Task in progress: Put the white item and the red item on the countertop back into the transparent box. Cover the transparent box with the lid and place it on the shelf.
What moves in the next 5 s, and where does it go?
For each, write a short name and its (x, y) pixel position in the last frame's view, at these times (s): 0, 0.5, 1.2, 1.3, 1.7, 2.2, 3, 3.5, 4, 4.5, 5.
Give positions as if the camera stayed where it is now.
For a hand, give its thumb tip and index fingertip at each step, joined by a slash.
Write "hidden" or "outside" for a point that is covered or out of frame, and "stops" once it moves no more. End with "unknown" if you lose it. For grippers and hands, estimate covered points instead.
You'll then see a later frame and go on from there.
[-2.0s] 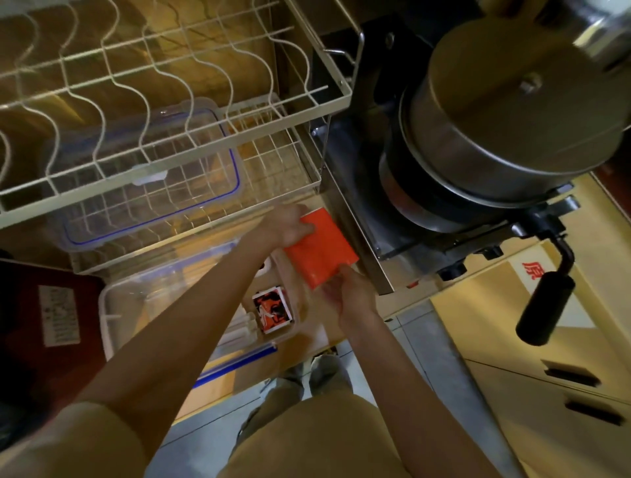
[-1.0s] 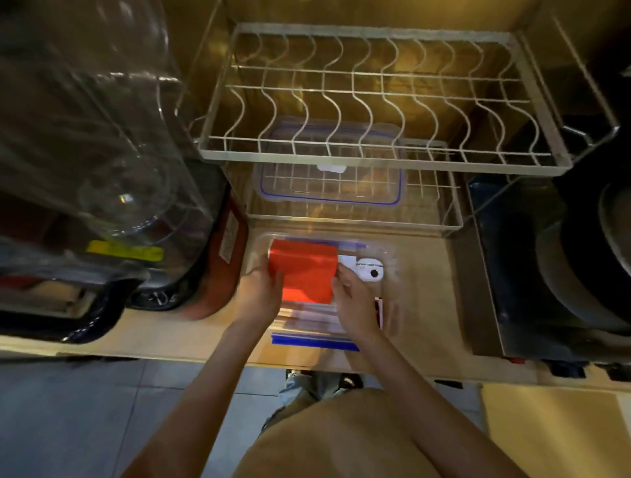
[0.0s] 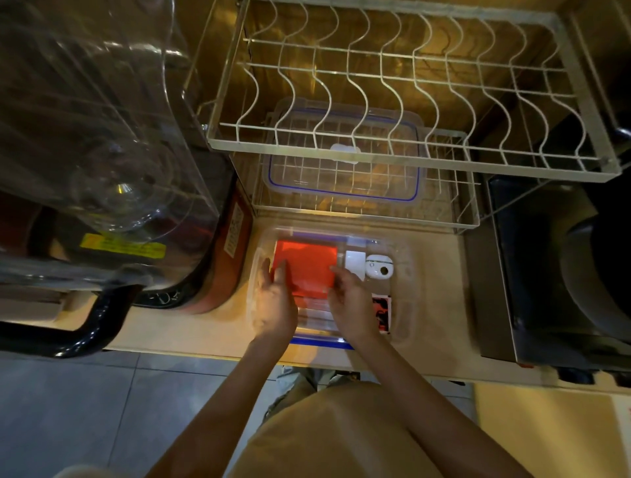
transparent lid with blue seal: (344, 154) (344, 154) (344, 154) (344, 154) (344, 154) (348, 154) (353, 182) (400, 255) (353, 285) (335, 280) (333, 280)
left hand: (278, 294)/(278, 258) (285, 285)/(287, 268) (294, 296)/(293, 277) (295, 297)/(298, 279) (300, 292)/(298, 279) (302, 200)/(299, 159) (300, 219)/(303, 209) (346, 300)/(347, 265) (283, 284)/(274, 278) (270, 274)/(257, 266) (268, 271)/(256, 262)
right hand: (329, 286)/(329, 265) (342, 310)/(337, 305) (351, 312)/(337, 310) (351, 317)/(331, 308) (384, 250)/(375, 240) (403, 208)/(407, 162) (423, 229)/(417, 210) (479, 275)/(496, 240) (443, 280)/(437, 268) (409, 274)/(413, 253) (405, 277)/(413, 254)

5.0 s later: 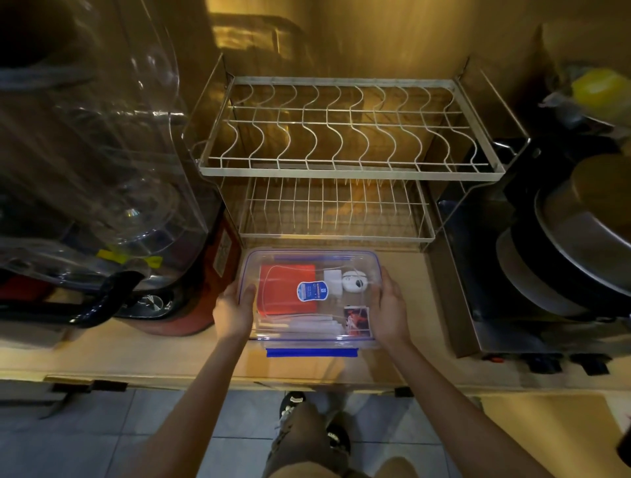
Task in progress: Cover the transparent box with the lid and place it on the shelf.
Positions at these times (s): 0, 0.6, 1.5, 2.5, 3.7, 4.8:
red rectangular pack: (287, 289) (287, 289) (287, 289) (287, 289) (287, 289) (291, 177)
transparent lid with blue seal: (312, 294) (314, 298) (318, 298) (326, 291) (326, 290) (343, 158)
transparent box with blue latches: (312, 306) (312, 306) (312, 306) (312, 306) (325, 298) (339, 219)
left hand: (252, 283)/(242, 279) (251, 284)/(239, 282) (254, 284)/(242, 282) (264, 280)/(252, 280) (264, 278)/(255, 279) (211, 136)/(193, 168)
right hand: (373, 282)/(379, 264) (310, 254)/(320, 249) (304, 256)/(326, 253) (337, 359)/(323, 302) (379, 296)/(403, 283) (509, 128)/(484, 165)

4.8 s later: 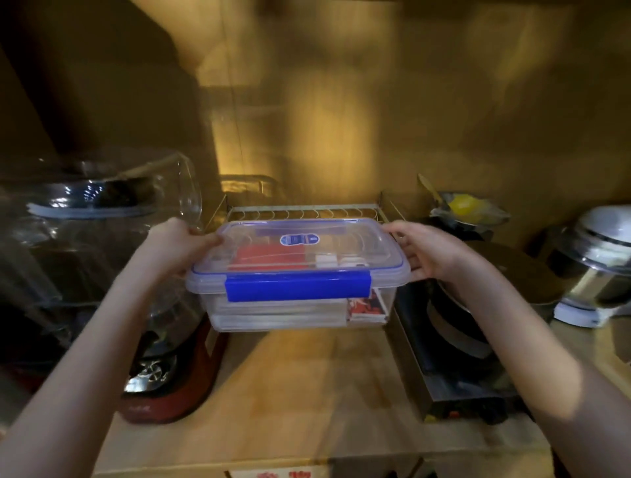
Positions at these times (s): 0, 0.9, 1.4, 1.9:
red rectangular pack: (268, 260) (264, 218) (266, 204) (266, 199)
transparent lid with blue seal: (299, 247) (287, 206) (283, 193) (281, 189)
transparent box with blue latches: (299, 284) (287, 224) (283, 210) (282, 205)
left hand: (224, 237)/(211, 254) (236, 195)/(221, 198) (260, 186)/(245, 188) (256, 187)/(242, 185)
right hand: (377, 226)/(378, 246) (344, 204)/(339, 212) (337, 191)/(335, 201) (330, 185)/(335, 195)

